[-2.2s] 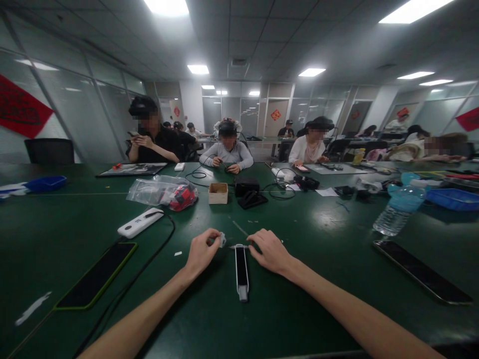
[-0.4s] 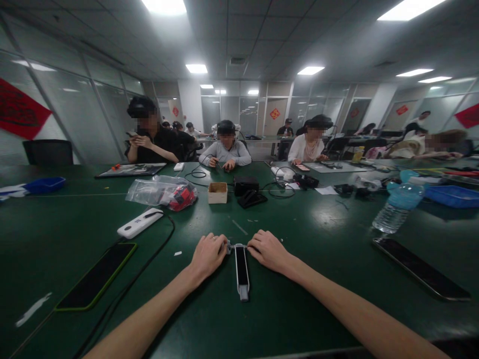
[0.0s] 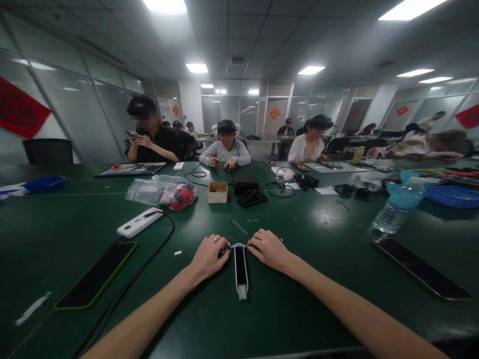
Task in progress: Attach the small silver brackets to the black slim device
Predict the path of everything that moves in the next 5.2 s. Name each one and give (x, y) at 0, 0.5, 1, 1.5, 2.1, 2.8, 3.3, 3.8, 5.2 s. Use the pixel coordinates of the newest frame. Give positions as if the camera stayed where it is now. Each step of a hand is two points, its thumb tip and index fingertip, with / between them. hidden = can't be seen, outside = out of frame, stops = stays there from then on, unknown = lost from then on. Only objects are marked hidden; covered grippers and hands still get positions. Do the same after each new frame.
small silver bracket: hidden (279, 264) (277, 255) (277, 252) (261, 244) (252, 249) stops
right hand: (248, 247)/(248, 247) (254, 240)/(252, 238) (275, 264)/(277, 251) (278, 257)/(276, 250) (258, 251)/(254, 239) (251, 255)/(244, 244) (258, 244)/(252, 233) (276, 241)/(272, 241) (250, 246)/(248, 247)

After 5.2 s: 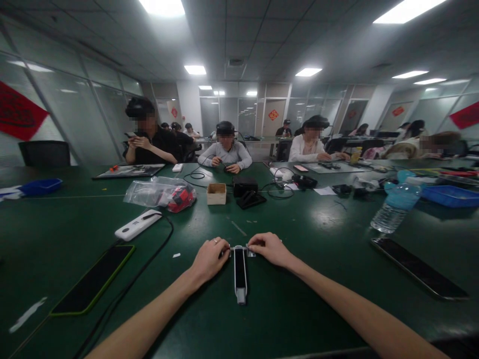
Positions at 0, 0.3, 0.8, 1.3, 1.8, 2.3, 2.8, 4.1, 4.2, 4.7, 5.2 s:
black slim device with silver frame: (240, 271) (240, 271) (240, 271) (240, 271) (239, 272) (236, 267) (234, 266) (226, 263) stops

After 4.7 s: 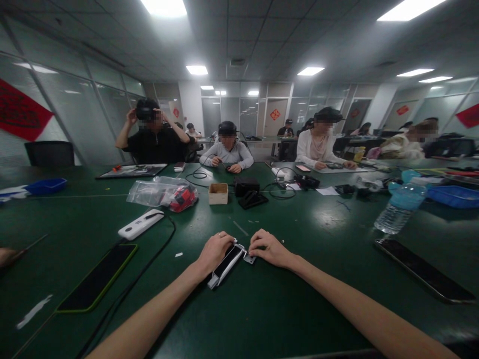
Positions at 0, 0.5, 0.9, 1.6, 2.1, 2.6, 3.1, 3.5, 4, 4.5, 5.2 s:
black slim device with silver frame: (228, 263) (227, 263) (229, 264) (231, 265) (231, 265) (233, 265) (244, 268) (246, 268) (246, 267) (246, 267) (246, 271)
small silver bracket: (249, 258) (249, 259) (249, 258) (251, 256) (252, 255) (252, 254) (255, 248) (255, 248) (255, 247) (255, 247) hidden
left hand: (231, 242)/(236, 244) (232, 242)/(237, 244) (231, 242)/(236, 243) (231, 243)/(236, 243) (231, 242)/(237, 244) (231, 243)/(236, 245) (231, 247)/(234, 247) (233, 248)/(234, 247) (233, 247)/(234, 247) (231, 247)/(233, 244) (239, 253)/(242, 252)
right hand: (249, 254)/(249, 254) (252, 255)/(247, 257) (252, 258)/(246, 256) (252, 252)/(251, 253) (252, 250)/(251, 251) (252, 251)/(254, 248) (252, 248)/(253, 247) (256, 245)/(256, 244) (284, 246)/(282, 246) (275, 255)/(274, 255) (244, 252)/(242, 253)

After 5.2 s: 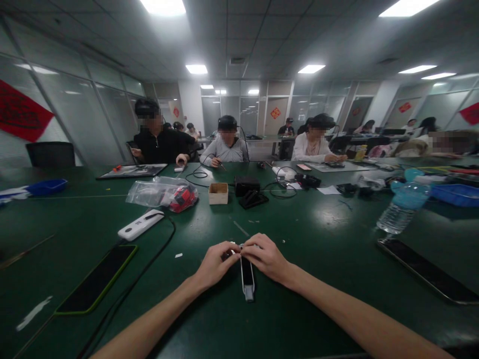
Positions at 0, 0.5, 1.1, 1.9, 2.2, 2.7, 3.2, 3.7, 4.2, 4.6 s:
left hand: (240, 254)/(242, 253) (239, 254)/(240, 254) (230, 247)/(230, 251) (233, 249)/(235, 249) (229, 248)/(232, 248) (226, 259)/(232, 263) (226, 245)/(226, 250) (233, 243)/(232, 251) (234, 245)/(233, 251) (234, 247)/(234, 250)
right hand: (244, 253)/(242, 254) (242, 253)/(240, 251) (257, 245)/(256, 244) (256, 248)/(253, 248) stops

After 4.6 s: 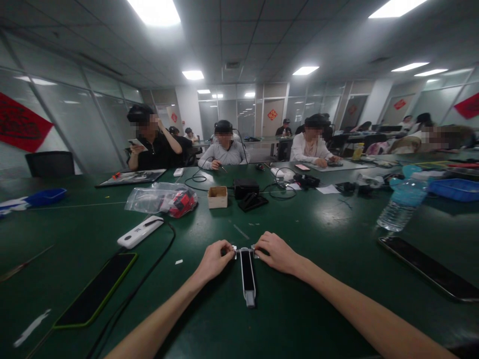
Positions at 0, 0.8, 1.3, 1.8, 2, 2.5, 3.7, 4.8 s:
right hand: (256, 252)/(254, 252) (254, 253)/(254, 252) (285, 236)/(282, 234) (274, 245)/(271, 245) (260, 253)/(259, 251) (256, 253)/(255, 251) (256, 250)/(255, 251) (261, 248)/(256, 251)

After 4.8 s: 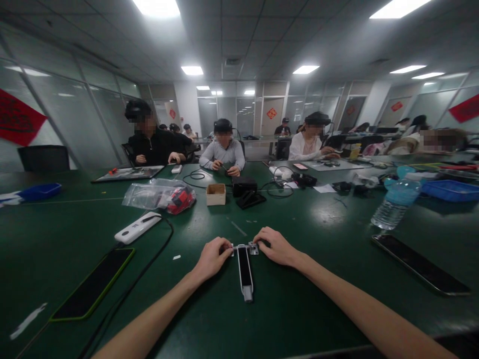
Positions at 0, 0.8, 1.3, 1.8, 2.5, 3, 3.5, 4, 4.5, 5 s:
left hand: (232, 249)/(232, 250) (230, 248)/(231, 245) (241, 257)/(241, 255) (232, 249)/(232, 249) stops
right hand: (258, 244)/(253, 246) (269, 253)/(268, 254) (244, 256)/(240, 254) (249, 252)/(245, 249) (253, 250)/(253, 249) stops

